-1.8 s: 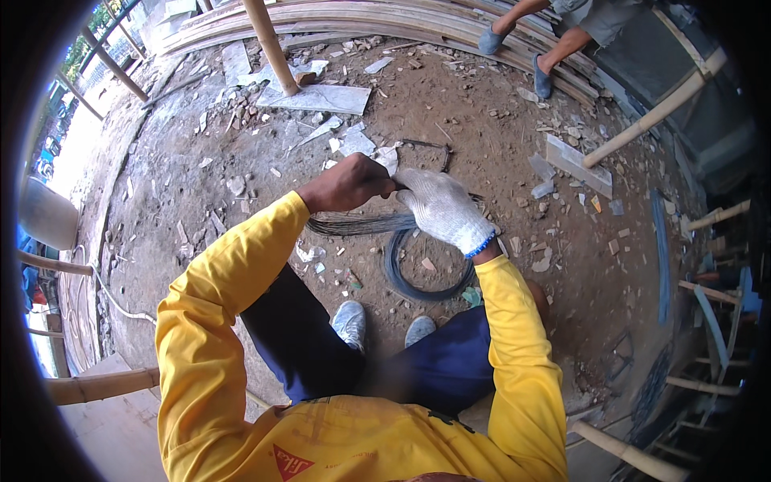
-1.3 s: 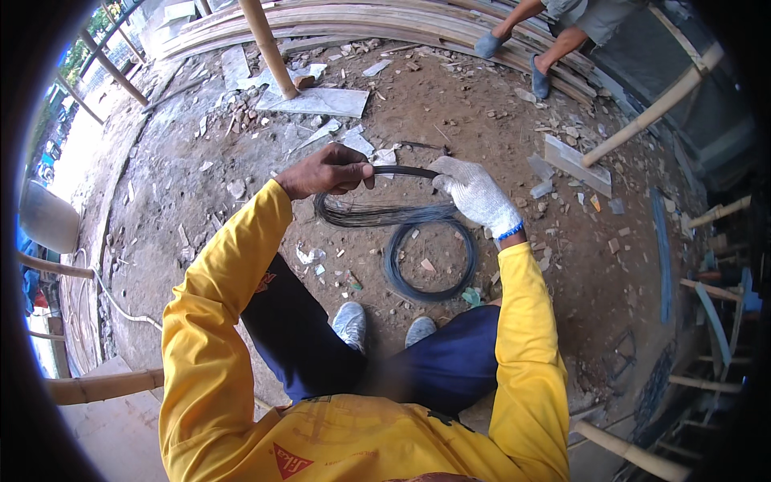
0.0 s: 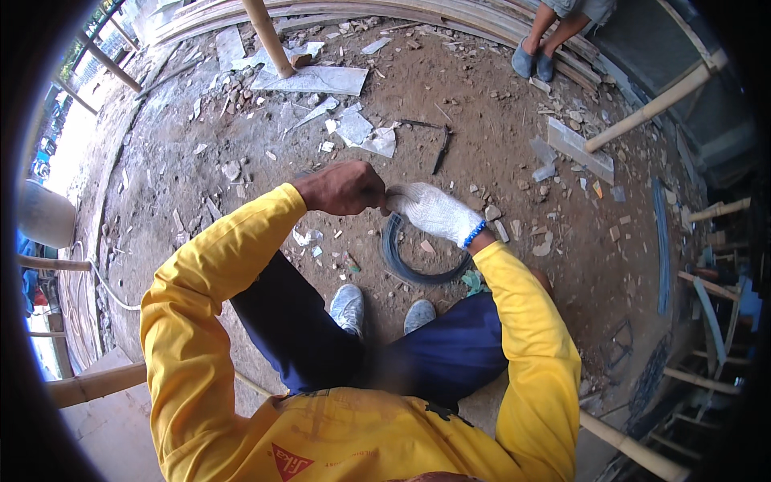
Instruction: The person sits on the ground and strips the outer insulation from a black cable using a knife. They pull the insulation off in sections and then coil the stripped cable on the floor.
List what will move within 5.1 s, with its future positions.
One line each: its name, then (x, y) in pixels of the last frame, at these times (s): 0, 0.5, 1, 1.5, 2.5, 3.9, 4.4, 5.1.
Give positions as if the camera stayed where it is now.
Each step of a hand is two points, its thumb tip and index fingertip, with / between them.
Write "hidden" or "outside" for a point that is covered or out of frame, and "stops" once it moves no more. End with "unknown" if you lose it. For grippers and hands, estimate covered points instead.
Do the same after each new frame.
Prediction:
bundle of dark wire strands: (385, 199) (380, 189) (370, 168) (354, 146) (389, 176) (384, 202) (382, 184) (367, 161)
left hand: (378, 202)/(381, 207) (367, 186)/(366, 189) (361, 168)/(358, 170) (349, 146)/(342, 160) (383, 173)/(386, 178) (381, 201)/(378, 208) (367, 180)/(371, 182) (360, 154)/(341, 172)
right hand: (389, 203)/(385, 207) (402, 198)/(400, 209) (421, 176)/(424, 199) (481, 118)/(480, 107) (396, 171)/(390, 177) (386, 205)/(383, 214) (405, 194)/(403, 203) (420, 167)/(412, 172)

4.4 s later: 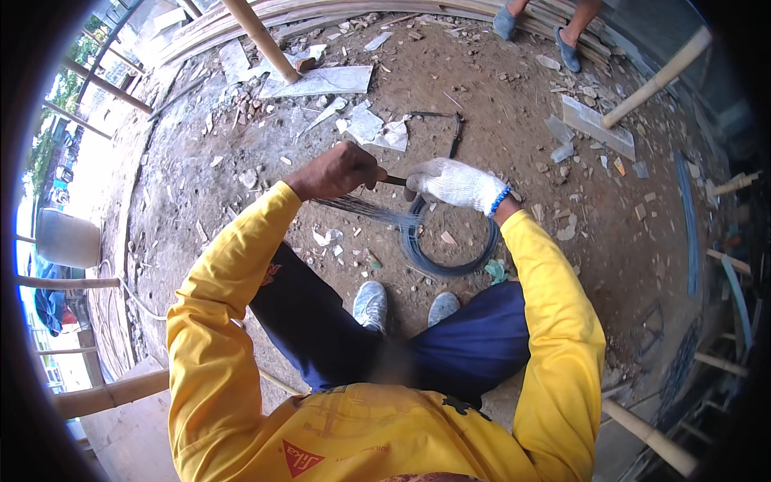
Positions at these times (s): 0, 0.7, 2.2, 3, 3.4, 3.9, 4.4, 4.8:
bundle of dark wire strands: (388, 180) (369, 158) (392, 170) (404, 181) (395, 181) (394, 173) (386, 151) (386, 158)
left hand: (371, 177)/(377, 178) (361, 151)/(345, 172) (382, 174)/(374, 187) (387, 193)/(390, 191) (382, 185)/(380, 185) (375, 178)/(372, 177) (367, 154)/(359, 166) (374, 158)/(361, 170)
right hand: (411, 188)/(412, 197) (424, 159)/(418, 164) (423, 178)/(420, 176) (398, 187)/(402, 193) (415, 186)/(408, 186) (417, 179)/(412, 178) (462, 124)/(459, 132) (404, 167)/(410, 156)

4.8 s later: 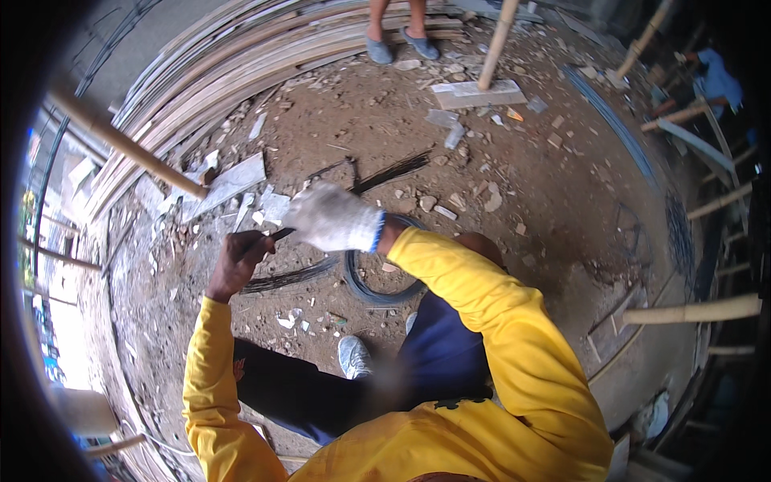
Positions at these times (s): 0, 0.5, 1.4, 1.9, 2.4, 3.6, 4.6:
bundle of dark wire strands: (281, 234) (284, 243) (299, 276) (307, 268) (312, 246) (282, 230) (279, 223)
left hand: (270, 240)/(268, 253) (273, 246)/(279, 255) (296, 288)/(300, 287) (302, 279)/(301, 278) (305, 264)/(303, 263) (264, 244)/(261, 257) (256, 244)/(252, 250)
right hand: (298, 234)/(299, 222) (292, 242)/(294, 237) (310, 281)/(311, 284) (307, 274)/(308, 269) (319, 251)/(317, 250) (322, 211)/(320, 204) (368, 174)/(364, 165)

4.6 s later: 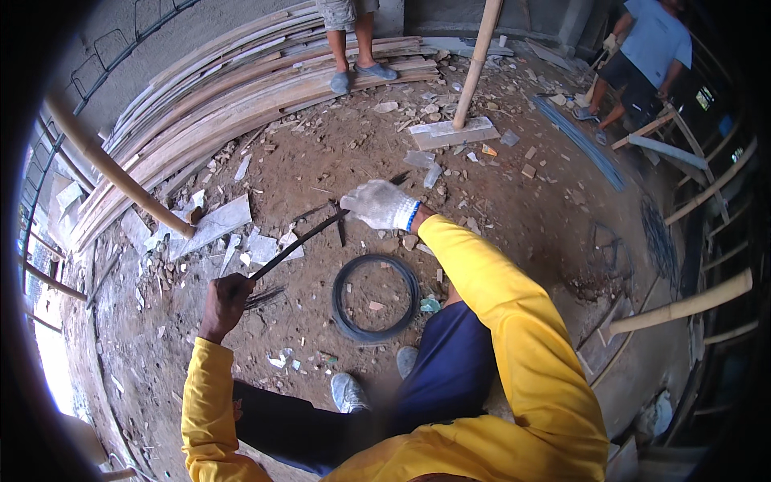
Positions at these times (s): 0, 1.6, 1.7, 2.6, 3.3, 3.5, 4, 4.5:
bundle of dark wire strands: (272, 263) (276, 272) (277, 271) (280, 276) (351, 289) (349, 303) (337, 311) (331, 316)
left hand: (251, 283)/(247, 288) (255, 292)/(250, 298) (256, 290)/(250, 296) (270, 284)/(267, 285) (326, 301)/(327, 299) (322, 309)/(327, 309) (320, 320)/(322, 317) (317, 327)/(320, 325)
right hand: (354, 216)/(350, 207) (371, 207)/(377, 202) (372, 206)/(376, 200) (291, 269)/(290, 265) (411, 288)/(402, 286) (405, 309)/(405, 312) (350, 311)/(347, 309) (350, 324)/(342, 322)

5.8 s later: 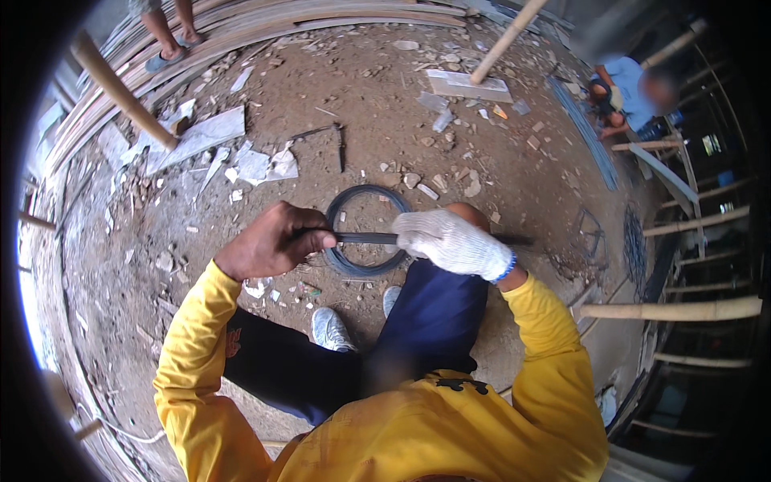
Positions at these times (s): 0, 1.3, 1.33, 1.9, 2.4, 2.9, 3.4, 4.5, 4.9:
bundle of dark wire strands: (359, 237) (339, 232) (343, 232) (348, 236) (351, 231) (344, 238) (361, 239) (335, 218) (388, 180)
left hand: (335, 245)/(327, 242) (333, 244)/(334, 241) (333, 243)/(333, 240) (334, 244)/(331, 242) (331, 243)/(327, 241) (321, 247)/(319, 243) (295, 236)/(291, 240) (275, 233)/(274, 209) (227, 205)/(233, 197)
right hand: (407, 251)/(394, 242) (342, 240)/(355, 243) (342, 239)/(354, 242) (362, 235)/(365, 236) (377, 236)/(374, 221) (362, 245)/(351, 224) (424, 249)/(417, 229) (393, 235)/(387, 229) (444, 210)/(433, 210)

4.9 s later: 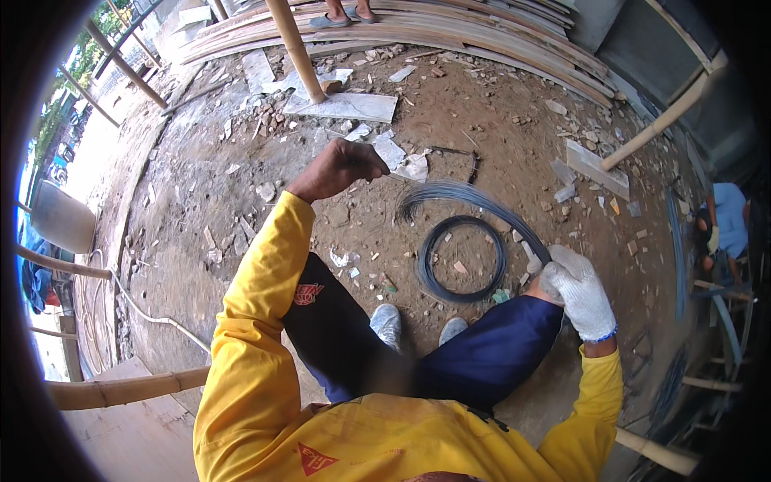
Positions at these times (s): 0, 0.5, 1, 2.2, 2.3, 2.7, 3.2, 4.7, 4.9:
bundle of dark wire strands: (518, 224) (568, 217) (498, 246) (458, 251) (464, 248) (478, 229) (504, 169) (526, 170) (526, 173)
left hand: (374, 176)/(383, 172) (363, 153)/(361, 125) (464, 236)/(475, 227) (437, 237)/(447, 238) (437, 233)/(449, 235) (456, 231)/(461, 221) (416, 196)/(425, 190) (405, 132)/(406, 128) (395, 135)/(394, 134)
right hand: (550, 269)/(540, 265) (587, 261)/(575, 260) (521, 275)/(507, 276) (485, 279)/(475, 258) (494, 273)/(484, 262) (494, 233)/(489, 248) (558, 211)/(546, 215) (563, 212)/(550, 223) (567, 216)/(550, 221)

